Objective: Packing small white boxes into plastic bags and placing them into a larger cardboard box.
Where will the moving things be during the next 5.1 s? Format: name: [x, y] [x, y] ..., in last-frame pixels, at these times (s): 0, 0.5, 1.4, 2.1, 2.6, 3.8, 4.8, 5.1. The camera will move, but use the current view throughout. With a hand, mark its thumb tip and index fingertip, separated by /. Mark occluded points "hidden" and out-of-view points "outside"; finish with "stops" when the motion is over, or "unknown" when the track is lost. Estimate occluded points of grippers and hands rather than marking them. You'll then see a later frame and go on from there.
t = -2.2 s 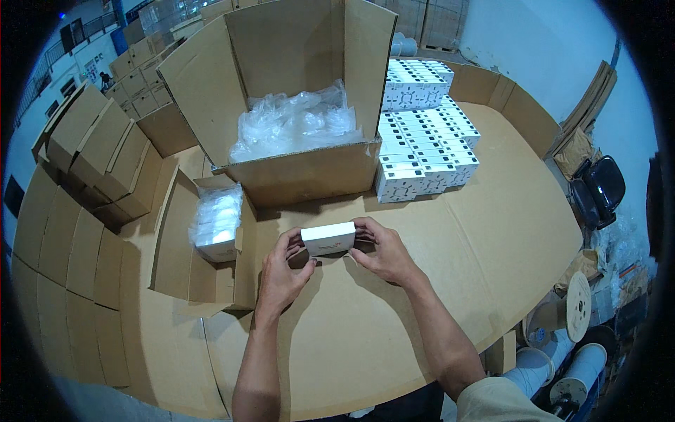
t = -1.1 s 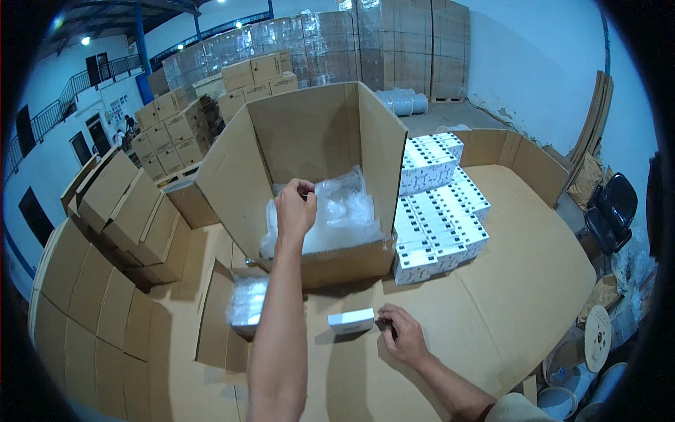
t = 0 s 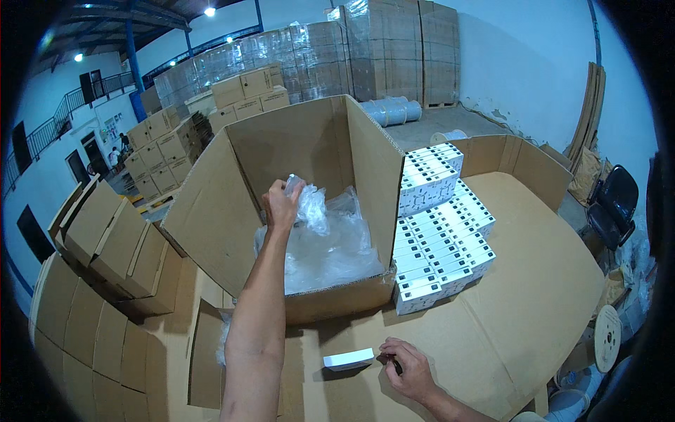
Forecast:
clear plastic bag: [307, 204] [298, 199] [270, 183] [262, 185] [289, 194] [352, 392] [349, 391] [361, 387]
left hand: [300, 185]/[286, 189] [297, 184]/[279, 186] [285, 179]/[265, 165] [286, 186]/[268, 188] [276, 181]/[276, 177] [317, 372]/[326, 374] [306, 370]/[314, 367] [324, 391]/[331, 383]
right hand: [390, 362]/[387, 353] [389, 364]/[386, 352] [386, 360]/[384, 353] [387, 359]/[386, 353] [398, 347]/[394, 341] [374, 373]/[374, 372] [372, 369]/[371, 373] [384, 362]/[378, 370]

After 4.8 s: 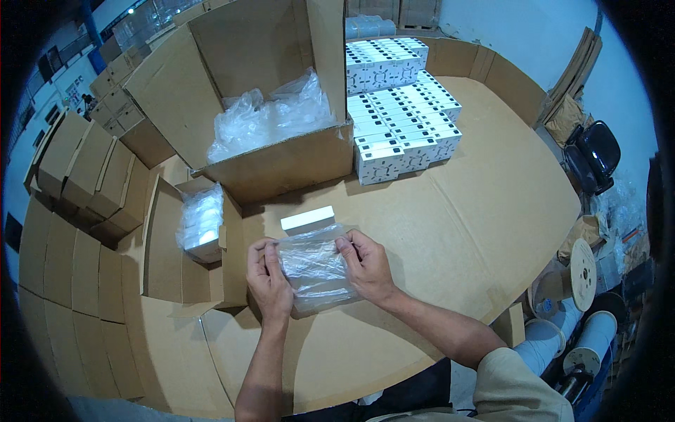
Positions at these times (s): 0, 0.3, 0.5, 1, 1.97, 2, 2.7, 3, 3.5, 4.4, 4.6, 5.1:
clear plastic bag: [315, 270] [328, 266] [324, 274] [300, 238] [343, 263] [342, 263] [327, 285] [325, 275] [321, 272] [323, 261] [325, 261] [326, 274]
left hand: [268, 246]/[277, 244] [287, 269]/[292, 251] [297, 272]/[291, 261] [278, 253]/[290, 260] [305, 258]/[311, 265] [308, 259]/[312, 265] [288, 255]/[297, 257] [286, 256]/[294, 256] [277, 250]/[287, 251] [293, 253]/[300, 256] [289, 252]/[303, 259] [284, 249]/[296, 254]
right hand: [338, 240]/[338, 249] [350, 233]/[345, 246] [354, 230]/[344, 239] [335, 254]/[344, 260] [361, 227]/[358, 229] [364, 224]/[359, 228] [337, 251]/[331, 251] [346, 237]/[345, 228] [332, 249]/[338, 258] [338, 240]/[336, 252] [350, 231]/[342, 243] [335, 242]/[330, 250]

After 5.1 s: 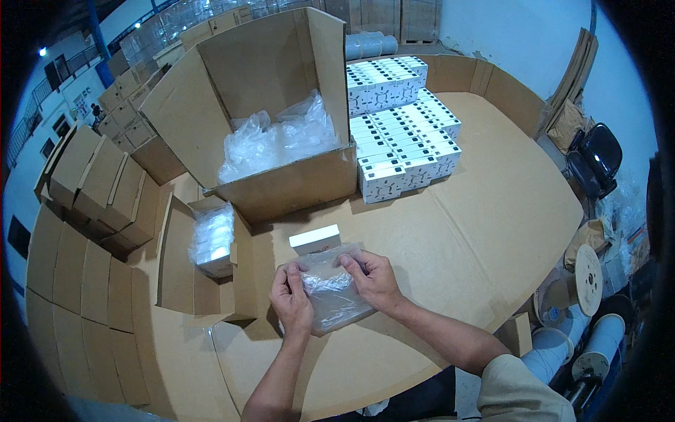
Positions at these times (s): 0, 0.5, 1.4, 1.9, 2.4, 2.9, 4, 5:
left hand: [292, 265]/[304, 269] [292, 265]/[297, 266] [336, 286]/[322, 273] [334, 283]/[321, 274] [329, 281]/[317, 275] [337, 288]/[325, 279] [344, 302]/[332, 279] [337, 299]/[322, 279]
right hand: [341, 258]/[336, 265] [335, 269]/[339, 265] [350, 261]/[349, 245] [350, 263]/[349, 256] [352, 269]/[350, 265] [351, 277]/[349, 268] [327, 292]/[320, 279] [333, 274]/[330, 264]

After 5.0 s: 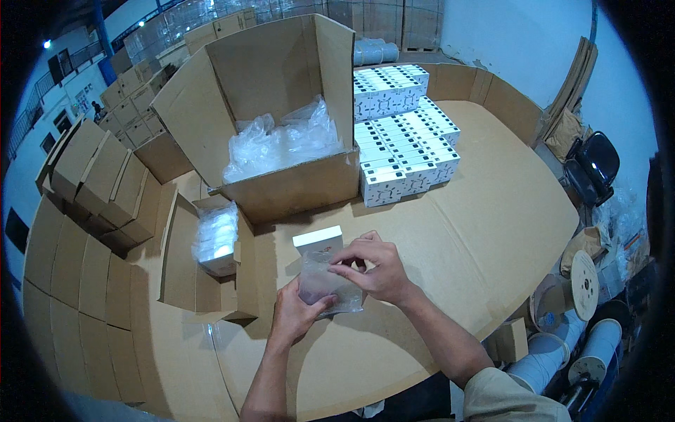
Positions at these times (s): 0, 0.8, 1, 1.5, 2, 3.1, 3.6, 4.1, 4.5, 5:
small white box with red logo: [317, 241] [317, 241] [319, 244] [353, 216] [337, 218] [328, 252] [324, 265] [312, 251] [321, 264] [320, 261]
clear plastic bag: [330, 283] [314, 276] [314, 276] [324, 278] [324, 282] [326, 283] [326, 282] [315, 266] [319, 259] [318, 258]
left hand: [337, 300]/[323, 280] [324, 289]/[306, 271] [325, 290]/[308, 273] [332, 297]/[315, 276] [333, 301]/[316, 276] [332, 298]/[315, 275] [318, 277]/[315, 270] [304, 259]/[303, 257] [306, 255]/[306, 249] [288, 255]/[300, 252]
right hand: [335, 274]/[332, 264] [345, 247]/[333, 221] [342, 249]/[331, 222] [370, 225]/[373, 197] [361, 224]/[369, 216] [351, 240]/[355, 230] [344, 246]/[346, 240] [337, 251]/[335, 242] [336, 244]/[332, 237] [344, 240]/[336, 233]

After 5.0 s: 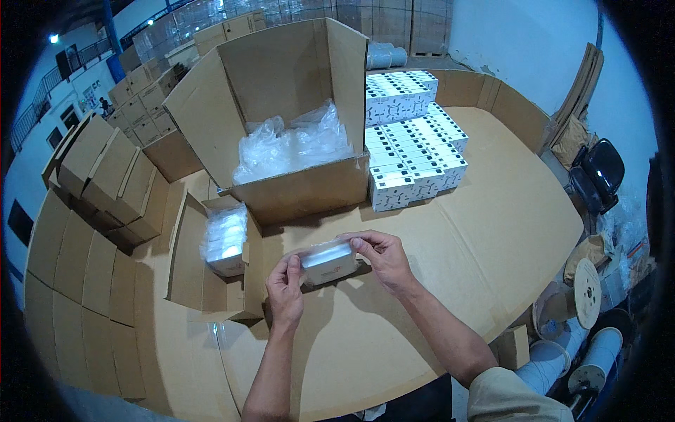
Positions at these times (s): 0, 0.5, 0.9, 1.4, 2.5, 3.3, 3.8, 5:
small white box with red logo: [327, 264] [327, 267] [330, 269] [332, 266] [333, 264] [328, 267] [328, 267] [253, 230]
clear plastic bag: [325, 261] [326, 265] [329, 266] [330, 263] [333, 261] [328, 264] [328, 265] [252, 227]
left hand: [295, 257]/[307, 254] [320, 268]/[318, 260] [316, 265]/[311, 270] [315, 259]/[302, 255] [334, 283]/[338, 272] [329, 267]/[317, 251] [331, 266]/[325, 254] [325, 377]/[305, 350]
right hand: [351, 243]/[343, 237] [344, 262]/[337, 253] [346, 261]/[350, 260] [357, 252]/[352, 235] [345, 263]/[339, 251] [343, 264]/[339, 250] [343, 266]/[333, 246] [279, 239]/[278, 220]

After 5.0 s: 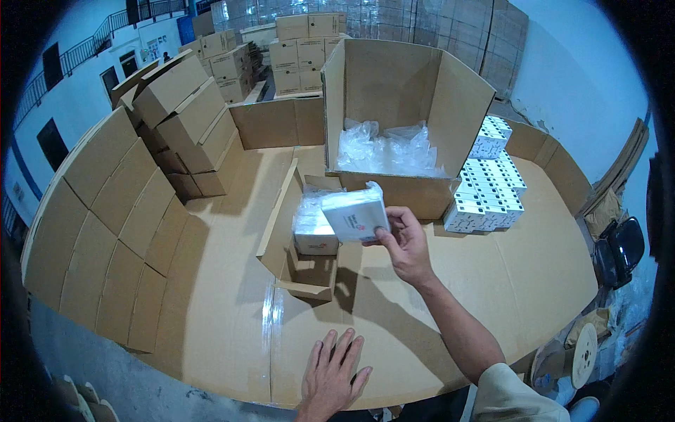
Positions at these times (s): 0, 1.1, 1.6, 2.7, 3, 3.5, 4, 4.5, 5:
small white box with red logo: [355, 215] [317, 238] [313, 245] [308, 243] stops
clear plastic bag: [355, 212] [316, 235] [313, 242] [307, 240] stops
small white box with black squares: [513, 216] [513, 216] [513, 216] [513, 216] [511, 215] [506, 215] [509, 214] [505, 216] [502, 226]
left hand: [369, 369]/[359, 339] [369, 368]/[361, 342] [368, 367]/[361, 342] [391, 263]/[391, 239] stops
right hand: [377, 230]/[378, 213] [333, 240]/[326, 225] [325, 242]/[330, 237] [511, 230]/[518, 212] [500, 237]/[508, 210] [492, 240]/[495, 211] [497, 237]/[510, 207] [503, 232]/[508, 214] [507, 232]/[511, 218]

